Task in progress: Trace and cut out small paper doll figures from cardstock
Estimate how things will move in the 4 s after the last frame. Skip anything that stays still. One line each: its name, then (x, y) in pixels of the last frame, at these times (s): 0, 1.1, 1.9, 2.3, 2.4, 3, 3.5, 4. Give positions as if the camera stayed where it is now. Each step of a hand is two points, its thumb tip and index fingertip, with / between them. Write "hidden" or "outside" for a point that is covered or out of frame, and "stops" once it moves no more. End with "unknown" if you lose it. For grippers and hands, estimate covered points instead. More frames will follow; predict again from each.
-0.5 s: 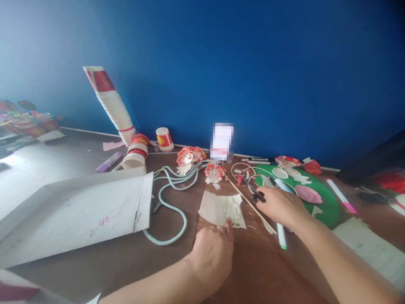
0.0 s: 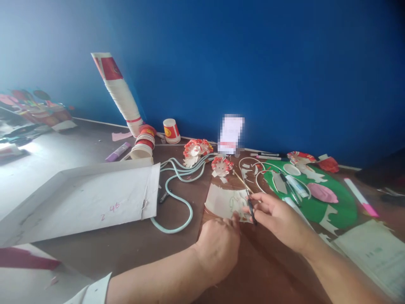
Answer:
white cardstock with green doll outline: (228, 203) (229, 203) (231, 201) (232, 201) (232, 200) (233, 173) (222, 158) (227, 159)
black-handled scissors: (251, 207) (245, 204) (244, 204) (245, 204) (252, 199) (269, 191) (258, 196) (248, 200)
left hand: (231, 243)/(235, 213) (230, 226)/(233, 226) (239, 221)/(240, 220) (238, 222)/(241, 223) (234, 219)/(237, 224) (236, 189)/(235, 192) (232, 168)/(230, 171) (236, 169)/(233, 178)
right hand: (250, 209)/(244, 198) (248, 212)/(242, 205) (248, 213)/(241, 204) (250, 212)/(243, 201) (254, 208)/(248, 195) (268, 198)/(265, 186) unknown

